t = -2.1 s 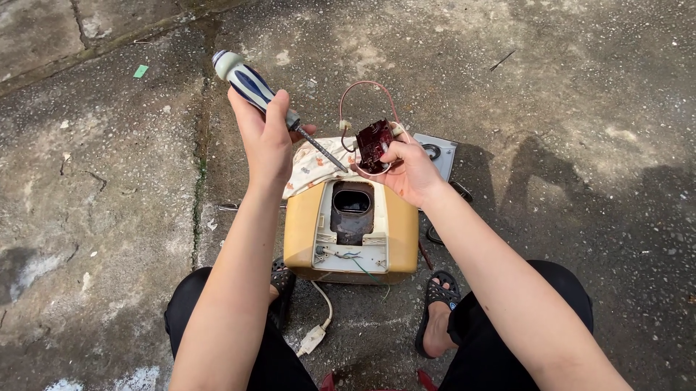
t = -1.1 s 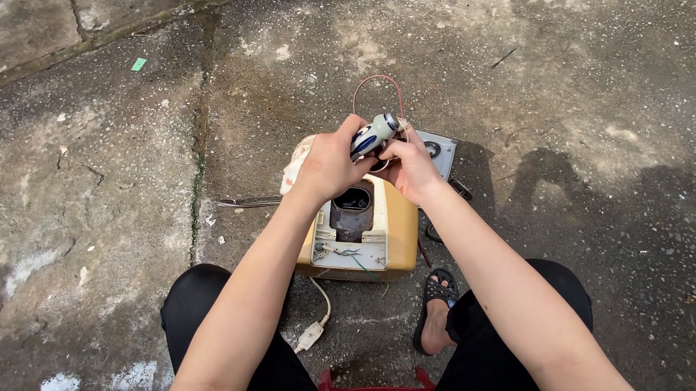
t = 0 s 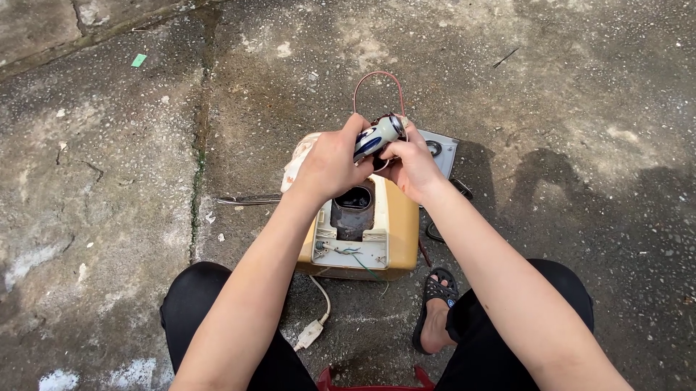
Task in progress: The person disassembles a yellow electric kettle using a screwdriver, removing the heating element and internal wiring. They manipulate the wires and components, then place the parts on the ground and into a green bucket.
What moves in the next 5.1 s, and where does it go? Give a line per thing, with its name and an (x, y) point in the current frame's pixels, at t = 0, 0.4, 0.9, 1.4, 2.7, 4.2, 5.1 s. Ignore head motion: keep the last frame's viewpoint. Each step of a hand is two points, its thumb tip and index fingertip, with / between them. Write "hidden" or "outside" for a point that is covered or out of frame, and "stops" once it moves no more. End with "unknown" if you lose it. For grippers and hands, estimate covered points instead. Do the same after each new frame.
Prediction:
grey and blue screwdriver handle: (377, 137) (381, 140) (378, 139) (367, 131) (337, 110) (345, 141) (347, 153)
dark red thermostat with wires: (383, 154) (384, 155) (383, 157) (379, 148) (372, 219) stops
left hand: (368, 162)/(366, 136) (366, 165)/(367, 138) (367, 166)/(366, 138) (362, 157)/(358, 132) (345, 148)/(337, 128) (354, 160)/(344, 151) (340, 171)/(335, 151)
right hand: (384, 155)/(387, 124) (386, 156)/(388, 126) (382, 156)/(384, 131) (381, 155)/(378, 123) (366, 173)/(366, 164) (431, 211)/(435, 209) (398, 60)/(390, 62)

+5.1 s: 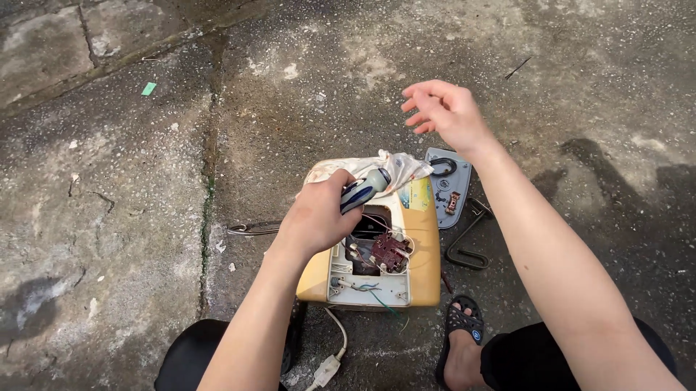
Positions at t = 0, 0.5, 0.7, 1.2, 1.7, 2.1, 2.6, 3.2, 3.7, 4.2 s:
grey and blue screwdriver handle: (363, 190) (409, 219) (445, 186) (435, 209) (459, 185) (450, 177) (462, 172) (466, 176) (458, 179) (456, 179)
metal screwdriver shaft: hidden hidden (371, 144) (361, 151) (333, 161) (370, 217) (359, 214) (364, 220) (369, 217) (370, 218)
left hand: (357, 211)/(349, 188) (375, 222)/(376, 194) (340, 160)/(324, 112) (361, 150)/(364, 142) (320, 141)/(300, 133) (359, 206)/(349, 204) (346, 223)/(344, 219) (347, 246)/(348, 243) (351, 239)/(352, 235) (352, 241)/(353, 235)
right hand: (415, 91)/(406, 92) (410, 232)/(405, 201) (435, 196)/(443, 169) (433, 225)/(434, 202) (462, 204)/(467, 191) (451, 195)/(450, 177) (468, 192)/(462, 167) (472, 199)/(468, 180) (466, 202)/(459, 179) (466, 202)/(457, 180)

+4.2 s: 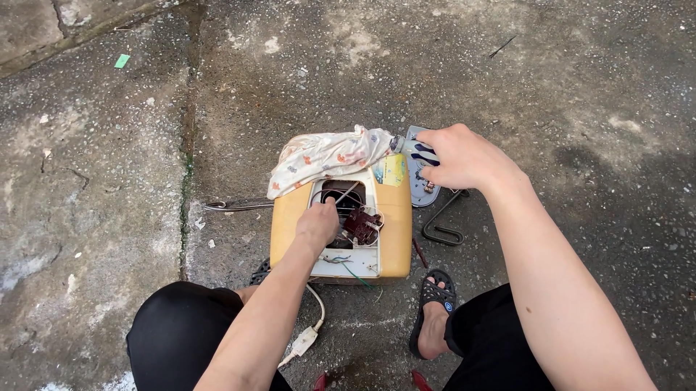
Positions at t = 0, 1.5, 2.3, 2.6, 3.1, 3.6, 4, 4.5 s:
left hand: (327, 216)/(328, 211) (336, 218)/(330, 216) (342, 216)/(341, 217) (341, 201)/(341, 206) (331, 195)/(329, 196) (337, 203)/(332, 202) (338, 204)/(335, 204) (340, 209)/(336, 211)
right hand: (428, 173)/(422, 152) (438, 177)/(433, 162) stops

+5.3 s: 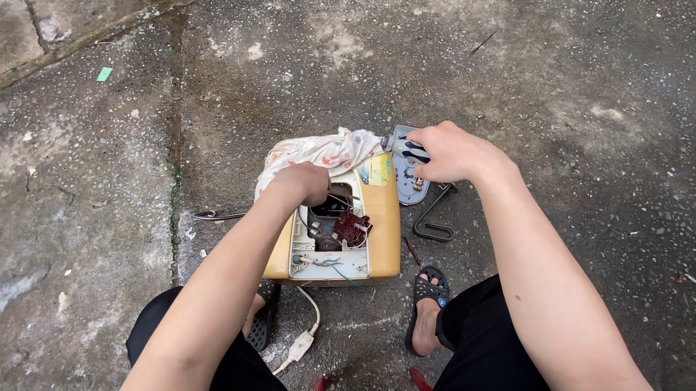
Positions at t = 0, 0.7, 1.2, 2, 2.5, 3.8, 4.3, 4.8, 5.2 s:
grey and blue screwdriver handle: (411, 149) (407, 151) (377, 194) (361, 193) (377, 192) (383, 196) stops
metal screwdriver shaft: (337, 198) (328, 196) (319, 217) (319, 225) (315, 203) (339, 198) (345, 197) (332, 194) (335, 194)
left hand: (318, 192)/(317, 188) (301, 191)/(298, 197) (308, 250)/(307, 249) (312, 266)/(311, 259) (310, 238)/(315, 251) (338, 226)/(341, 225) (340, 223)/(343, 212) (332, 220)/(332, 215) (334, 221)/(334, 211)
right hand: (420, 172)/(415, 158) (418, 172)/(413, 158) (379, 216)/(383, 189) (360, 213)/(354, 191) (373, 214)/(369, 214) (371, 221)/(375, 222) stops

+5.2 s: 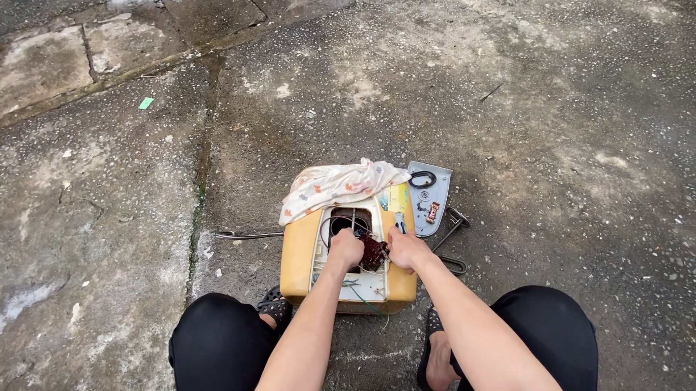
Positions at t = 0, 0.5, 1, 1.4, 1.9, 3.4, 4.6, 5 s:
grey and blue screwdriver handle: (400, 225) (400, 225) (399, 225) (398, 224) (398, 224) (487, 199) (422, 248) (469, 261)
metal screwdriver shaft: (353, 219) (363, 225) (356, 221) (364, 224) (361, 223) (295, 208) (326, 228) (329, 230)
dark red thermostat with wires: (373, 253) (373, 253) (375, 254) (372, 252) (370, 252) (463, 181) (481, 246) (481, 246)
bent metal heating element: (449, 240) (449, 240) (449, 240) (449, 240) (449, 240) (449, 240) (446, 230) (466, 228)
left hand: (352, 244)/(351, 236) (353, 248)/(355, 237) (356, 246)/(354, 236) (355, 247)/(357, 237) (349, 245)/(353, 234) (259, 219)/(269, 221) (293, 249)/(300, 244) (296, 247)/(303, 247)
right hand: (391, 249)/(391, 246) (390, 245)/(391, 247) (389, 245)/(390, 246) (388, 245)/(390, 245) (389, 245)/(390, 247) (468, 182)/(471, 199) (422, 264)/(422, 260) (461, 269)/(460, 271)

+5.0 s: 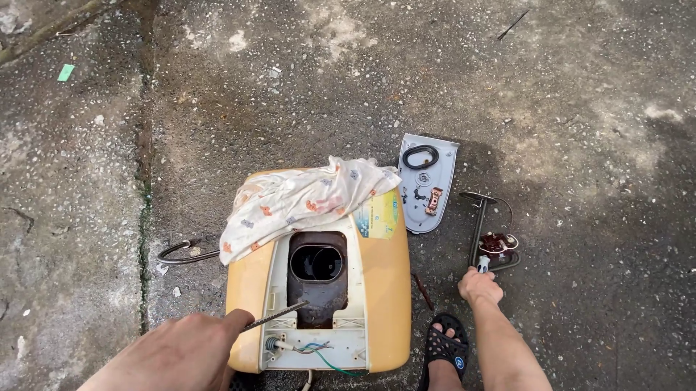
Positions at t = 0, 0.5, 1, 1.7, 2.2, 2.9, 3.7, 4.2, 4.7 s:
grey and blue screwdriver handle: (483, 267) (425, 230) (434, 257) (481, 230) (397, 223) (405, 244) (382, 269) (338, 339) (331, 329)
metal screwdriver shaft: (274, 316) hidden hidden (279, 321) (290, 248) (340, 257) (327, 255) (309, 303) (327, 311)
bent metal heating element: (482, 234) (492, 247) stops
grey cover plate with small parts: (426, 181) (426, 183) (423, 210) (425, 311) stops
right hand: (473, 279)/(472, 277) (418, 246)/(419, 228) (426, 265)/(426, 261) (489, 259)/(487, 260) (394, 258)/(387, 238) (365, 316)/(397, 266) (347, 312)/(371, 285) (298, 321)/(312, 326) (324, 282)/(319, 319)

